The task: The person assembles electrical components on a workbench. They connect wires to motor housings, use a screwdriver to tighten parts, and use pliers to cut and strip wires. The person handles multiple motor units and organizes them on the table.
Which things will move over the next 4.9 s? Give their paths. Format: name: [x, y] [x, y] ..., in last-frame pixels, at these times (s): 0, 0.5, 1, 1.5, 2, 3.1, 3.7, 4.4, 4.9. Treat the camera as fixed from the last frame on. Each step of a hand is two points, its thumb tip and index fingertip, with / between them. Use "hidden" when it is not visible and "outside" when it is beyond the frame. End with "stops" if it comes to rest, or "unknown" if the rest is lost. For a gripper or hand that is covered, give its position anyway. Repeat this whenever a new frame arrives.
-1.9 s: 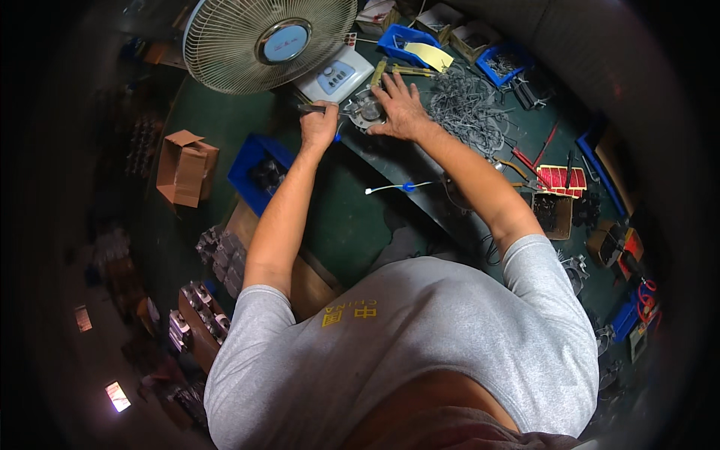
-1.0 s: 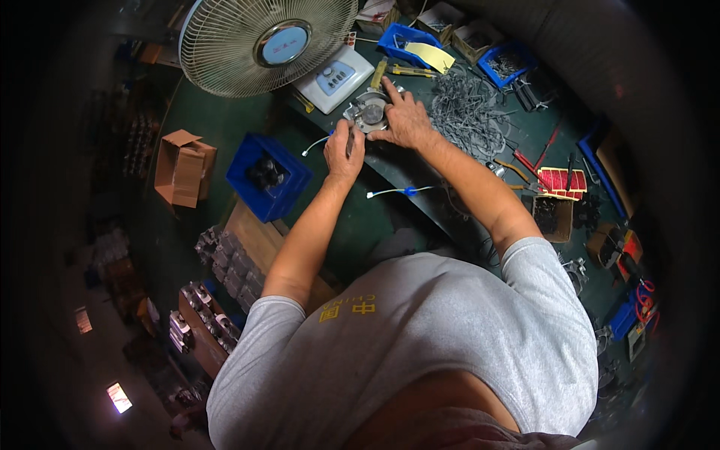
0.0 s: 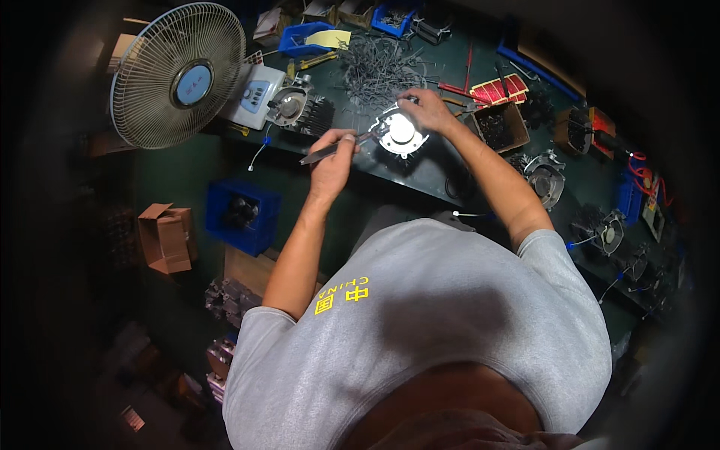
steel open-end wrench: [334, 147] [347, 119] [350, 104] [347, 115] [356, 125] [465, 209] [515, 184] [523, 196] [527, 199]
left hand: [349, 136]/[355, 136] [359, 114]/[357, 123] [361, 104]/[359, 113] [357, 111]/[357, 118] [362, 117]/[360, 122] [483, 205]/[484, 202] [526, 182]/[520, 180] [529, 193]/[526, 186] [540, 191]/[538, 187]
right hand: [400, 104]/[401, 98] [394, 102]/[394, 100] [395, 102]/[395, 98] [393, 102]/[392, 101] [392, 103]/[391, 103] [541, 151]/[543, 142] [535, 150]/[532, 147] [532, 149]/[530, 147] [561, 164]/[564, 151]

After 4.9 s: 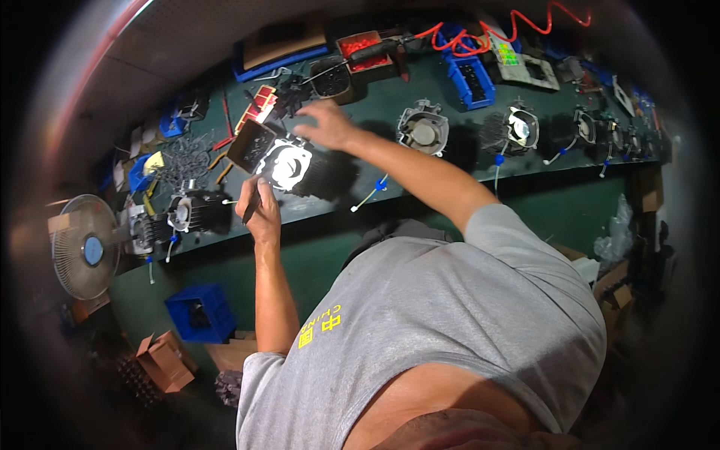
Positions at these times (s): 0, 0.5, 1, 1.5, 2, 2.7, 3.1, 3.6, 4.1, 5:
steel open-end wrench: [254, 197] [358, 185] [380, 145] [383, 143] [418, 172] [372, 131] [370, 125] [376, 133] [411, 170] [483, 166]
left hand: [261, 181]/[263, 178] [368, 171]/[370, 168] [391, 137]/[387, 138] [394, 136]/[390, 140] [423, 162]/[413, 153] [384, 127]/[385, 137] [382, 124]/[384, 133] [387, 128]/[387, 134] [424, 146]/[421, 142] [491, 157]/[489, 154]
right hand: [297, 131]/[299, 116] [415, 112]/[416, 102] [407, 114]/[407, 105] [406, 116]/[405, 108] [408, 116]/[409, 108] [404, 115]/[403, 108] [405, 116]/[405, 108] [404, 115]/[404, 107] [450, 97]/[452, 76] [507, 108]/[512, 90]

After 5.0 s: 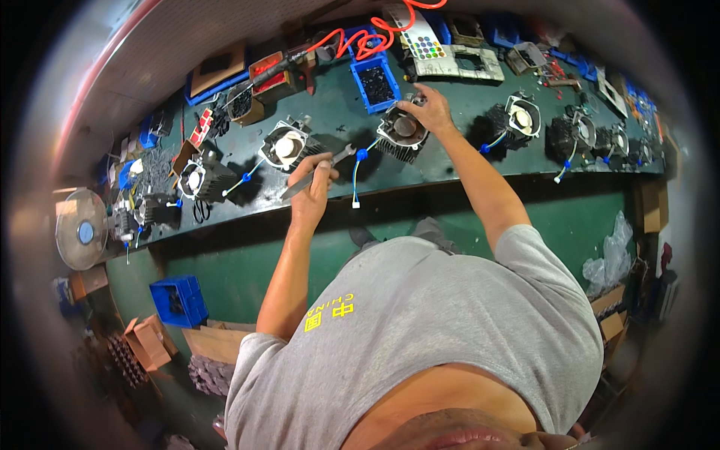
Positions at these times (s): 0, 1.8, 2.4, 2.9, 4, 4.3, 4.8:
steel open-end wrench: [317, 172] [362, 115] [440, 129] [491, 123] [490, 119] [492, 121] [520, 147]
finned metal motor housing: [404, 129] [387, 132] [402, 131] stops
finned metal motor housing: [515, 119] [515, 119] [519, 120] [495, 122] stops
left hand: [325, 162]/[331, 159] [373, 105]/[376, 108] [447, 125]/[450, 124] [502, 116]/[499, 119] [499, 115]/[497, 121] [502, 118]/[500, 125] [524, 140]/[514, 138]
right hand: [399, 106]/[416, 85] [388, 109]/[390, 94] [528, 120]/[528, 111] [505, 96]/[500, 87] stops

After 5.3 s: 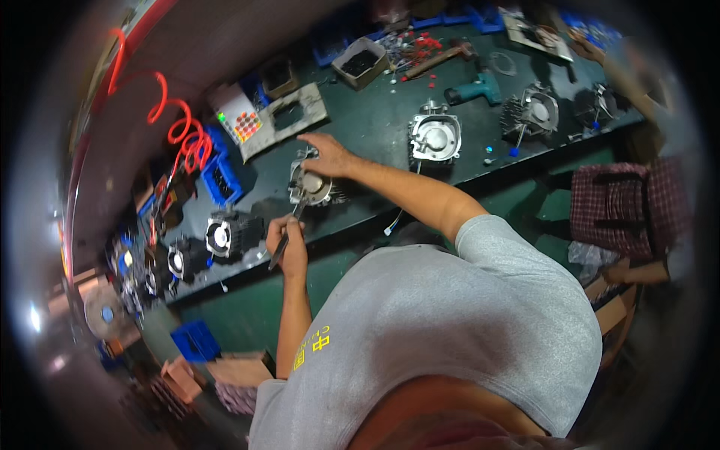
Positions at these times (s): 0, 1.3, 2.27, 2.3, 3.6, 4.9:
steel open-end wrench: [287, 234] [347, 213] [384, 152] [382, 148] [422, 153] [510, 136]
left hand: [293, 218]/[295, 217] [363, 199]/[364, 194] [396, 145]/[397, 154] [396, 143]/[396, 152] [427, 149]/[419, 153] [522, 126]/[517, 125]
right hand: [304, 165]/[301, 137] [474, 144]/[476, 147] [416, 118]/[412, 109] [416, 118]/[412, 109] [417, 115]/[416, 107] [528, 86]/[525, 71]

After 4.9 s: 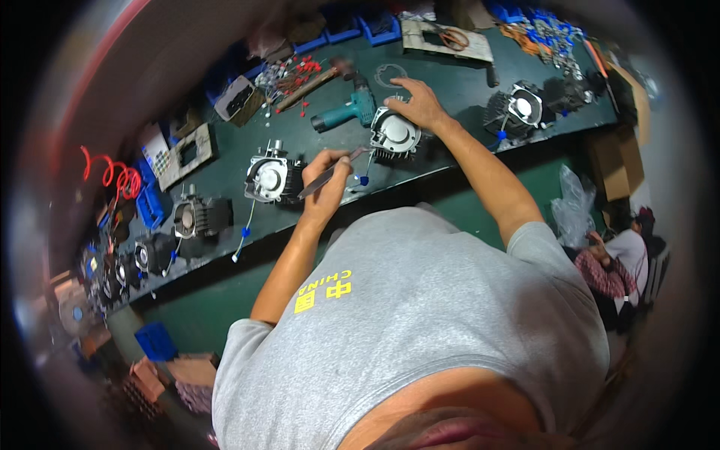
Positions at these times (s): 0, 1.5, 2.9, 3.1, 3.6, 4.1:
steel open-end wrench: [332, 172] [354, 152] [357, 155] [355, 148] [352, 140] [348, 145]
finned metal motor housing: [396, 132] [378, 139] [383, 139] stops
left hand: [347, 159]/[348, 156] [367, 142]/[364, 146] [374, 147]/[367, 147] [372, 141]/[365, 141] [369, 137]/[365, 138] [362, 137]/[363, 143]
right hand: [389, 102]/[392, 84] [380, 111]/[380, 102] stops

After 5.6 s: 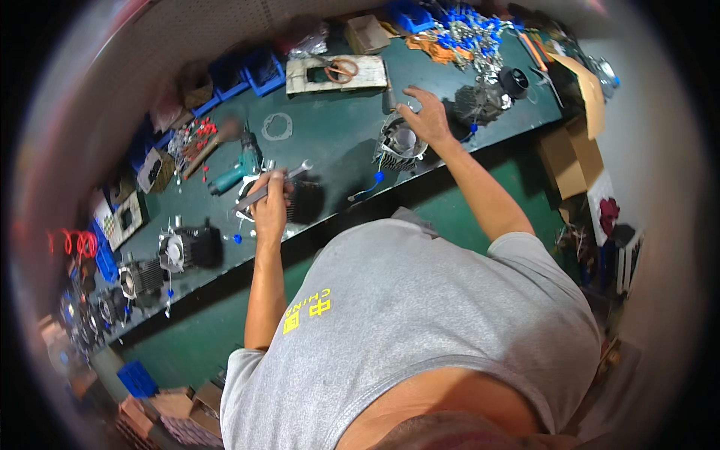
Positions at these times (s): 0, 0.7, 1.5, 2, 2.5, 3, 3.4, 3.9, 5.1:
steel open-end wrench: [273, 186] [345, 160] [356, 166] [365, 169] [381, 166] [318, 143] [317, 124] stops
left hand: [277, 172]/[288, 171] [371, 143]/[371, 149] [376, 151]/[373, 153] [384, 153]/[380, 152] [398, 153]/[392, 151] [332, 137]/[327, 120] [371, 145]/[370, 150] stops
right hand: [399, 108]/[405, 91] [386, 122]/[382, 111] [384, 124]/[381, 114] [384, 124]/[381, 113] [383, 123]/[381, 113] [387, 117]/[383, 98] [388, 121]/[390, 113] [384, 125]/[387, 116] [419, 115]/[409, 119]

